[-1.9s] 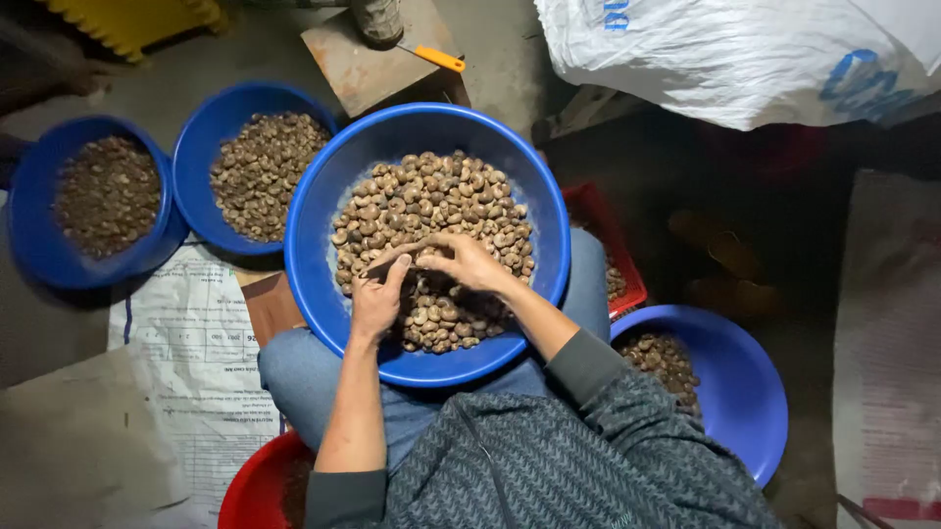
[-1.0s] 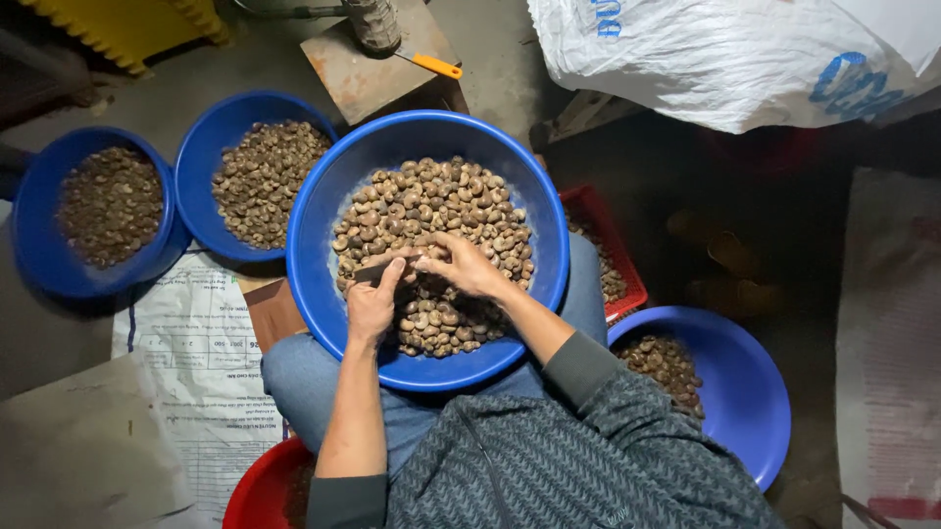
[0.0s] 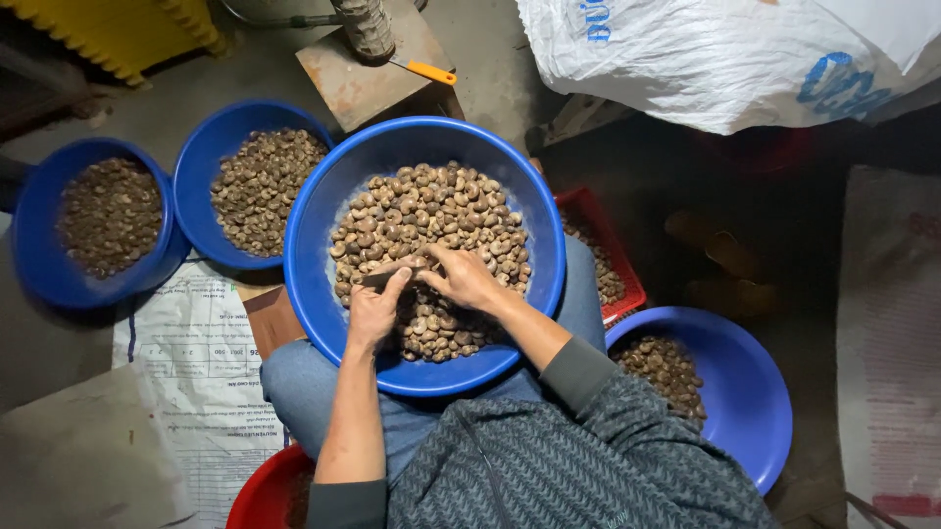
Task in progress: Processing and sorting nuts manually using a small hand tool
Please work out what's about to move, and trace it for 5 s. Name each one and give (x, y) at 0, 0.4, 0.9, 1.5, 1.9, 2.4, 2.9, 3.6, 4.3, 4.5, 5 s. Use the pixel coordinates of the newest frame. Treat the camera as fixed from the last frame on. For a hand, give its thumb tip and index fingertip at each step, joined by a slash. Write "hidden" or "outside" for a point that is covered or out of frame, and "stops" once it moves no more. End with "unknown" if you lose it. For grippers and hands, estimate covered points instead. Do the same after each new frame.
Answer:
small dark knife: (379, 279) (375, 276) (370, 278) (367, 284) (364, 283) (361, 285) (359, 284) (360, 283) (359, 282) (344, 280) (343, 271)
brown nut: (418, 272) (415, 269) (413, 269) (411, 270) (411, 268) (408, 268) (407, 271) (405, 266) (406, 271) (432, 254) hidden
left hand: (413, 270)/(413, 266) (402, 268)/(404, 263) (400, 268)/(400, 263) (402, 272)/(403, 266) (395, 272)/(396, 265) (405, 273)/(405, 267) (390, 271)/(396, 264) (397, 269)/(399, 265) (385, 269)/(388, 266) (368, 258)/(374, 263) (369, 258)/(372, 254)
right hand: (423, 278)/(424, 257) (420, 276)/(423, 256) (421, 279)/(418, 261) (420, 269)/(412, 248) (420, 270)/(413, 249) (419, 268)/(413, 247) (414, 279)/(414, 256) (412, 276)/(406, 248) (411, 282)/(411, 261) (432, 263)/(433, 245) (623, 332)/(635, 337)

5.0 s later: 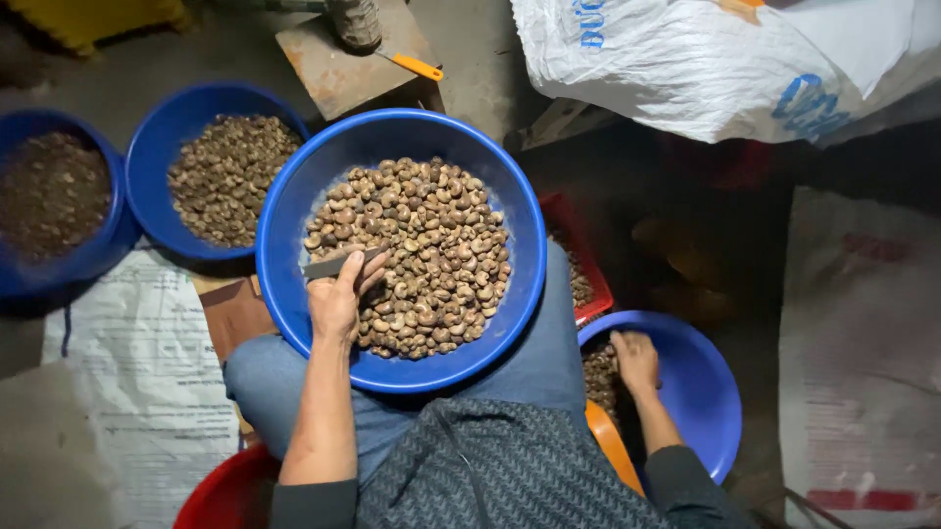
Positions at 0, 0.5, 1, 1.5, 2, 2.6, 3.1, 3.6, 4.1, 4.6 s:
small dark knife: (331, 266) (339, 265) (343, 268) (350, 265) (353, 267) (366, 270) stops
left hand: (358, 253)/(361, 250) (365, 254)/(372, 251) (364, 248)/(375, 252) (372, 253)/(376, 249) (377, 253)/(383, 249) (397, 258)/(399, 253) stops
right hand: (607, 336)/(618, 341) (608, 261)/(622, 243) (405, 262)/(402, 248) (428, 258)/(425, 247) (423, 261)/(425, 248) (413, 264)/(407, 239) (409, 264)/(409, 242) (407, 263)/(406, 241) (408, 263)/(408, 244) (409, 265)/(415, 253)

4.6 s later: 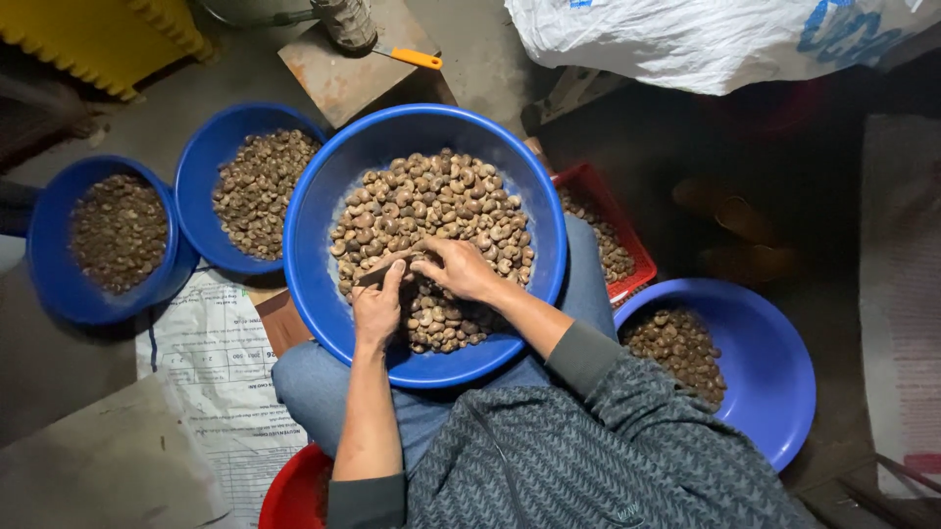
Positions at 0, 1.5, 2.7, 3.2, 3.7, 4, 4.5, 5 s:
left hand: (403, 264)/(406, 256) (400, 261)/(405, 254) (385, 254)/(387, 251) stops
right hand: (419, 268)/(424, 255) (418, 267)/(416, 253) (657, 327)/(671, 326) (481, 234)/(471, 218) (412, 276)/(414, 260) (416, 273)/(416, 261) (416, 268)/(414, 259) (409, 257)/(411, 243)

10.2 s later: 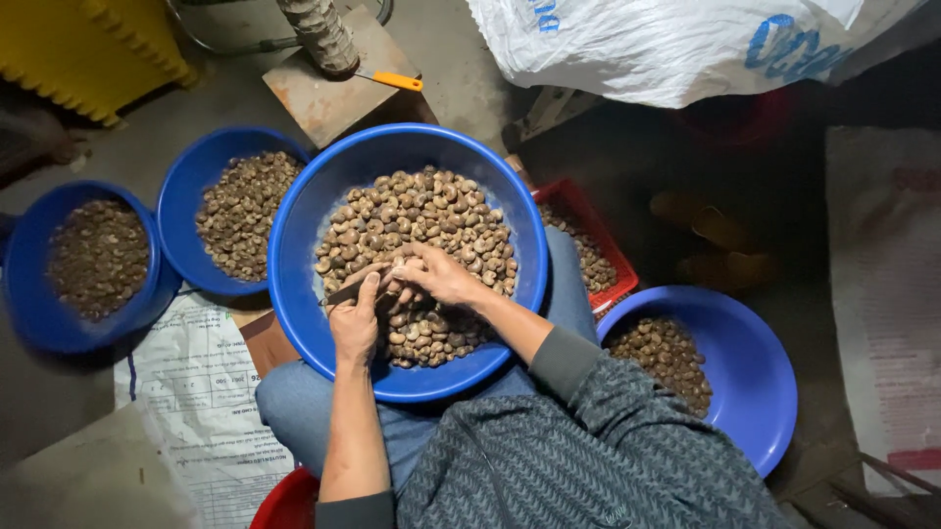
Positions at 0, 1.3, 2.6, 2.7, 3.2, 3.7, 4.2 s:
right hand: (399, 269)/(393, 253) (491, 243)/(484, 229) (391, 273)/(386, 261) (390, 268)/(386, 257) (394, 282)/(389, 260) (399, 284)/(396, 261) (400, 288)/(397, 270)

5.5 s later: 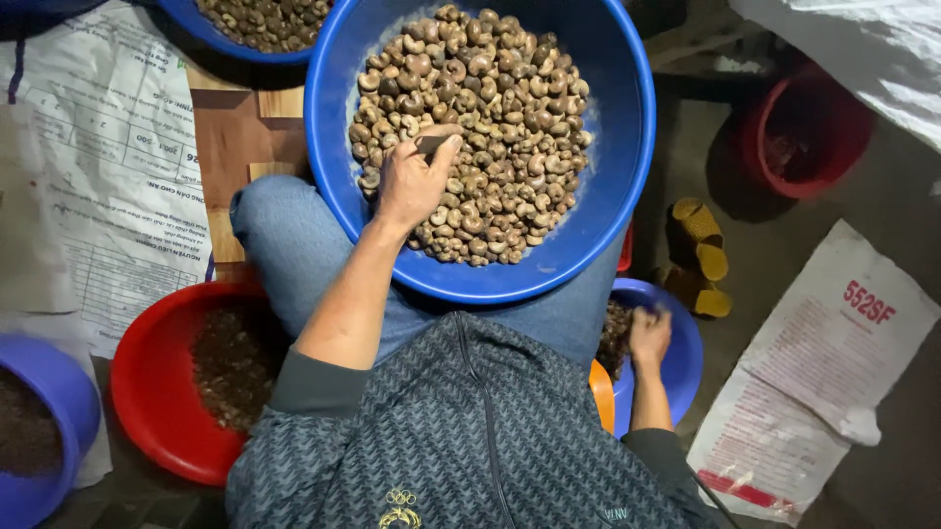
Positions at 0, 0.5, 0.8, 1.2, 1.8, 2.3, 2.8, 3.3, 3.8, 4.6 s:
small dark knife: (432, 144) (428, 143) (429, 147) (412, 144) (419, 148) (420, 147) (417, 146) (413, 140) (411, 138) (401, 135)
left hand: (460, 143)/(467, 136) (452, 140)/(455, 131) (451, 145)/(451, 132) (447, 140)/(451, 131) (458, 146)/(465, 143) (462, 146)/(466, 139) (457, 144)/(464, 137) (454, 139)/(458, 133) (451, 135)/(457, 128) (442, 131)/(445, 124)
right hand: (638, 308)/(656, 305) (506, 153)/(498, 143) (480, 153)/(490, 138) (465, 146)/(475, 124) (460, 153)/(468, 118) (458, 158)/(469, 125) (458, 157)/(472, 121) (460, 155)/(469, 120) (457, 154)/(467, 121) (454, 141)/(455, 118)

